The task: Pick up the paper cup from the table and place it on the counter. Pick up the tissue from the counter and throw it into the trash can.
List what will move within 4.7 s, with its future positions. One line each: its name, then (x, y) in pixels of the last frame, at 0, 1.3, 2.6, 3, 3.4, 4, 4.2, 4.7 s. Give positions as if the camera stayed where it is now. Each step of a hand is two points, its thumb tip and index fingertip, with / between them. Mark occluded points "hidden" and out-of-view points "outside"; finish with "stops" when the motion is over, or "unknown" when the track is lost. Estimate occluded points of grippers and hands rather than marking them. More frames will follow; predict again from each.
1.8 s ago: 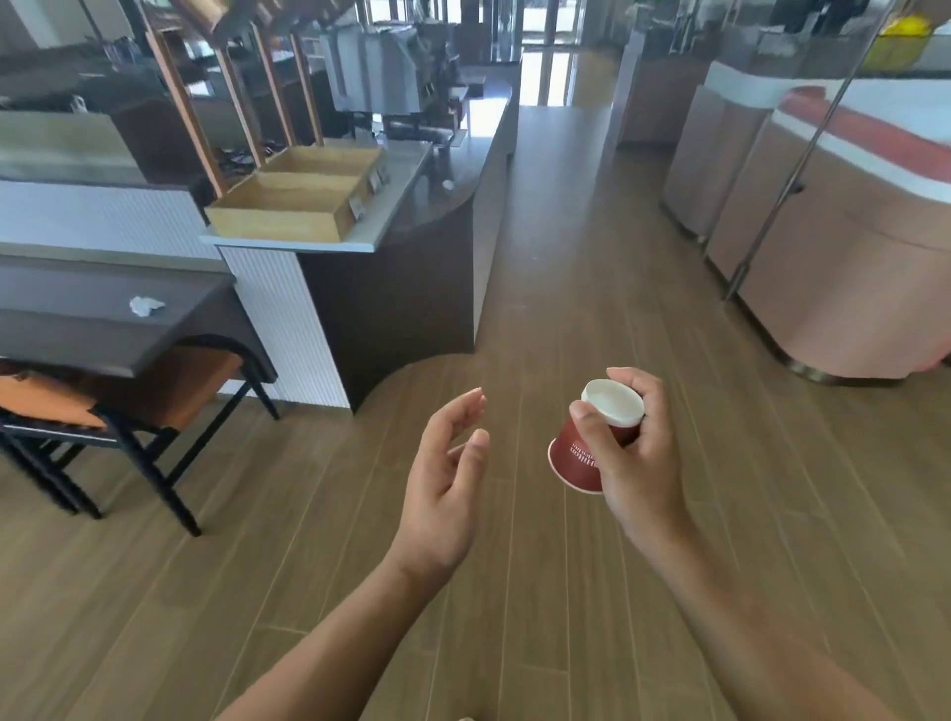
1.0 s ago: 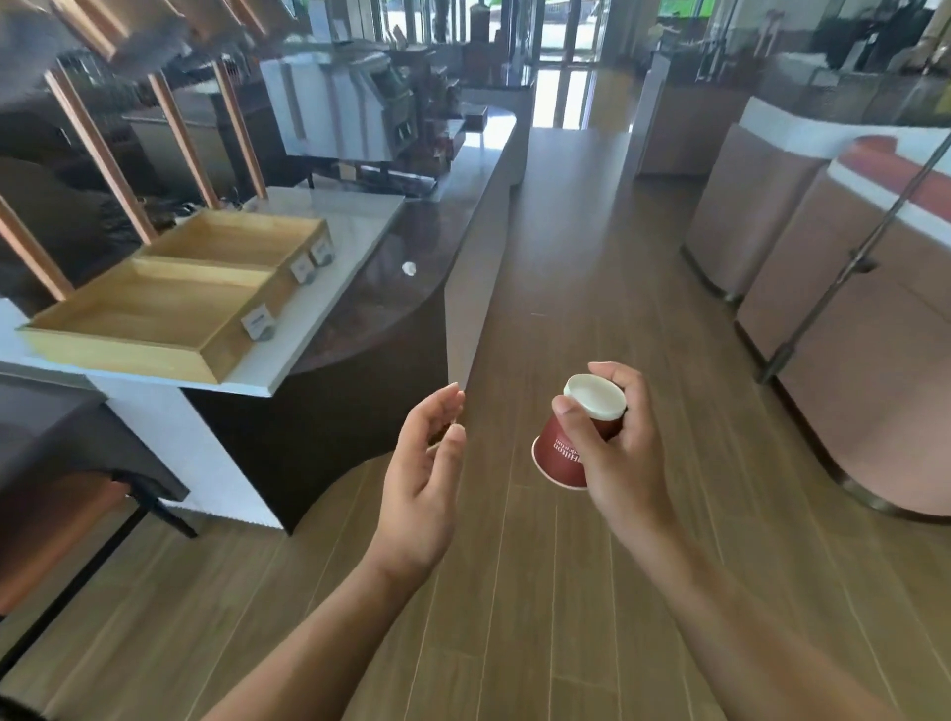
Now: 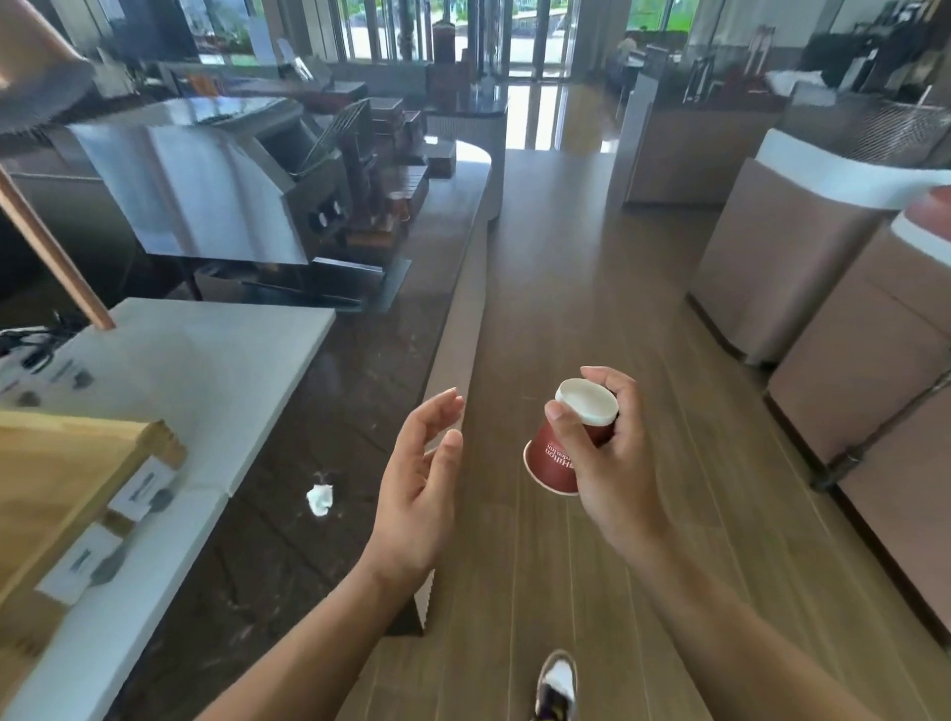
red paper cup: (569, 437) (478, 154) (398, 181) (399, 201) (404, 202) (404, 202) (404, 202) hidden
left hand: (455, 429)/(455, 395) (443, 166)/(441, 156) (408, 163)/(399, 158) (412, 156)/(399, 160) (413, 149)/(398, 157) (465, 170)/(449, 169) (496, 177)/(477, 181) (492, 241)/(481, 243)
right hand: (555, 407)/(580, 371) (471, 152)/(477, 139) (398, 188)/(388, 176) (402, 208)/(389, 196) (403, 162)/(395, 161) (450, 148)/(436, 151) (466, 149)/(450, 160) (444, 191)/(426, 214)

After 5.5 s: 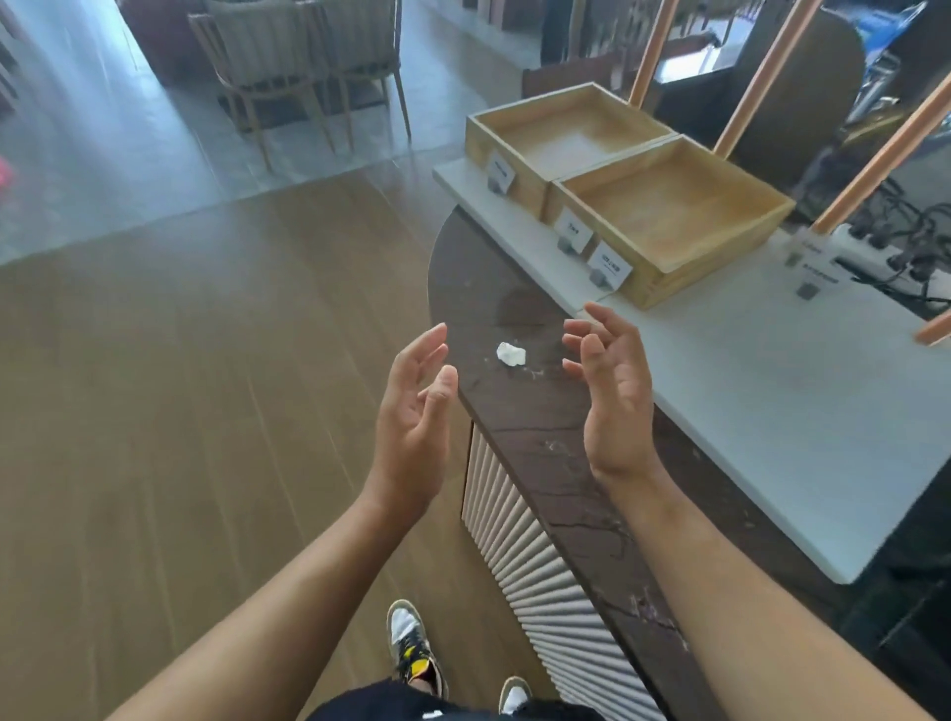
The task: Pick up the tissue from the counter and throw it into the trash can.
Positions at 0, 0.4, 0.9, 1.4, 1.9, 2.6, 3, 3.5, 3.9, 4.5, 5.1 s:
small crumpled white tissue: (511, 354) (511, 354) (502, 352) (379, 223) (106, 170) outside outside outside outside outside outside
left hand: (447, 364)/(443, 328) (425, 308)/(430, 283) (408, 288)/(409, 265) (279, 224)/(274, 209) outside outside outside outside outside outside outside
right hand: (586, 331)/(580, 306) (537, 308)/(542, 287) (504, 360)/(500, 341) (382, 223)/(373, 210) (107, 175)/(105, 161) outside outside outside outside outside outside

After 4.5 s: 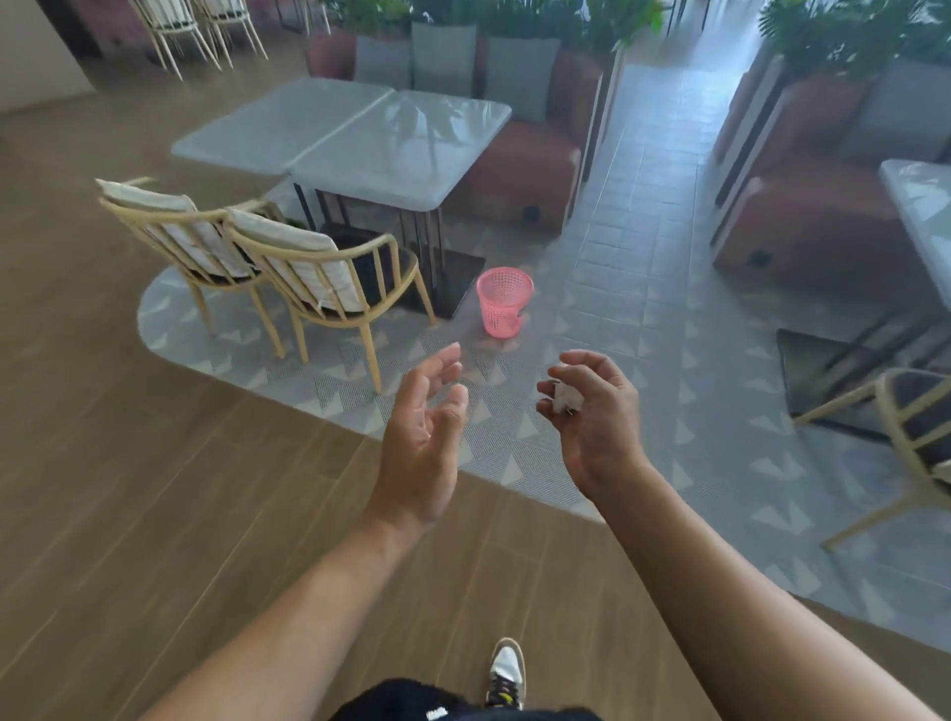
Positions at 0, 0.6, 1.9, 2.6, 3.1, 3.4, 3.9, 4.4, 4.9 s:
small crumpled white tissue: (566, 398) (498, 147) (511, 76) (507, 221) (503, 253) (499, 251) hidden hidden hidden
left hand: (459, 389)/(459, 350) (454, 175)/(457, 168) (493, 108)/(495, 108) (496, 235)/(497, 233) (493, 261)/(494, 257) (493, 251)/(495, 248) (513, 211)/(515, 209) (529, 124)/(533, 119) (545, 51)/(553, 44)
right hand: (550, 376)/(559, 365) (511, 192)/(515, 182) (519, 133)/(522, 130) (509, 258)/(512, 255) (507, 284)/(509, 281) (508, 280)/(508, 282) (528, 225)/(530, 226) (564, 125)/(569, 127) (589, 62)/(598, 66)

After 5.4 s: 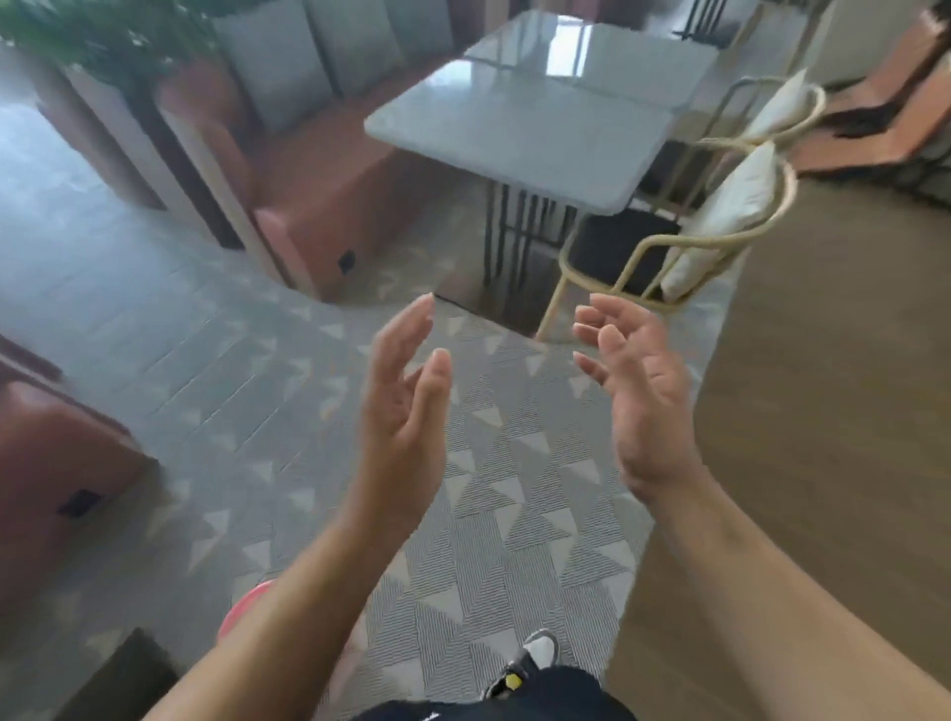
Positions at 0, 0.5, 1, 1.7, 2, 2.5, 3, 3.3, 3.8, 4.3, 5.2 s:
left hand: (439, 354)/(434, 304) (889, 276)/(883, 246) outside outside outside outside outside outside outside outside outside
right hand: (606, 327)/(589, 301) outside outside outside outside outside outside outside outside outside outside

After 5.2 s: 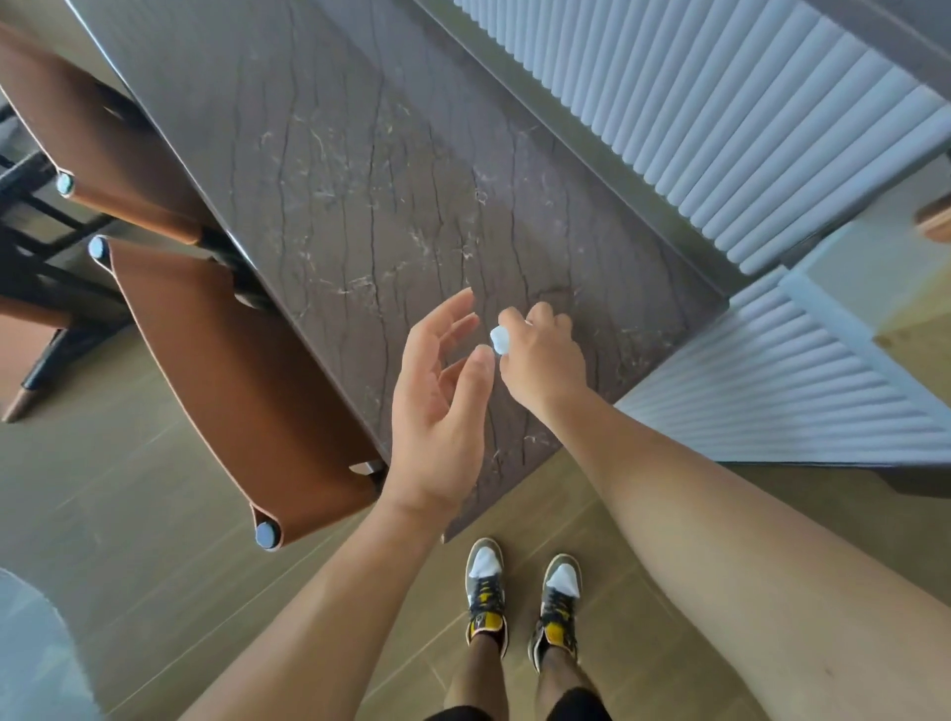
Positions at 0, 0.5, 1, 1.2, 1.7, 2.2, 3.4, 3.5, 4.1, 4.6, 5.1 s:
larger crumpled white tissue: (501, 340) (581, 391) outside outside hidden hidden hidden hidden hidden hidden hidden
left hand: (480, 347)/(470, 293) (522, 374)/(517, 306) outside outside unknown
right hand: (512, 354)/(510, 323) (579, 393)/(563, 367) outside outside unknown

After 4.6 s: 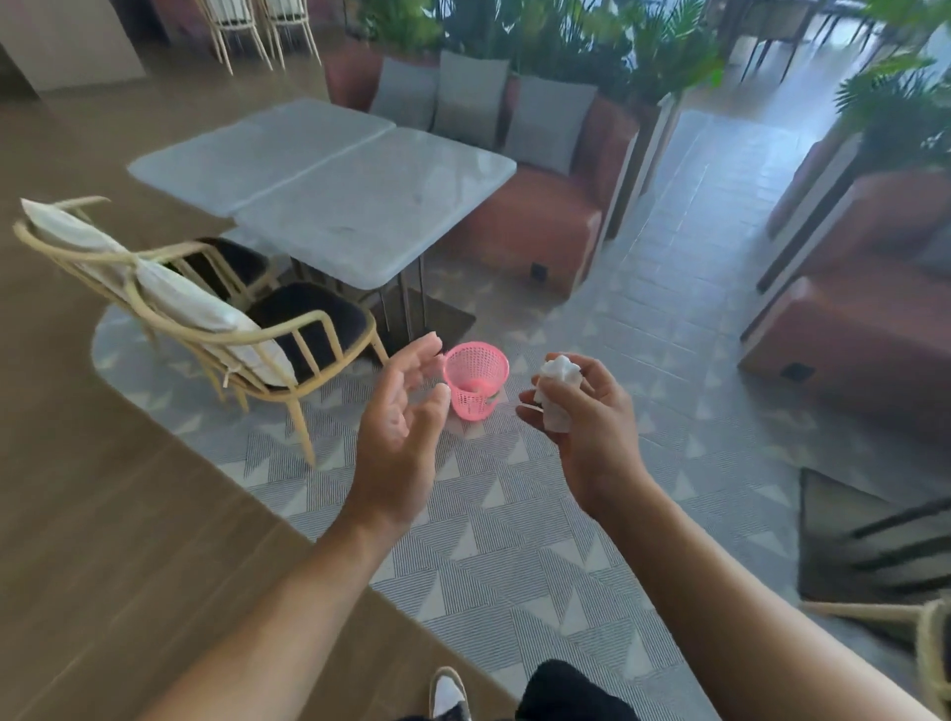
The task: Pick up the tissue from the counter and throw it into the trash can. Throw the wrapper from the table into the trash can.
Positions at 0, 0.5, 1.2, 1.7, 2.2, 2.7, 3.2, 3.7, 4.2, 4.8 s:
larger crumpled white tissue: (559, 391) (542, 259) (526, 245) (494, 338) (476, 345) hidden hidden hidden hidden hidden
left hand: (442, 386)/(437, 339) (478, 232)/(470, 215) (488, 215)/(481, 210) (469, 292)/(466, 288) (460, 301)/(457, 295) (476, 272)/(475, 263) (517, 144)/(520, 136) (586, 93)/(593, 89) (694, 69)/(694, 68) (743, 45)/(743, 43)
right hand: (539, 382)/(546, 368) (531, 259)/(534, 248) (517, 243)/(521, 240) (491, 338)/(495, 335) (486, 346)/(489, 346) (510, 288)/(512, 288) (566, 157)/(570, 153) (652, 106)/(651, 110) (749, 75)/(744, 82) (788, 37)/(784, 44)

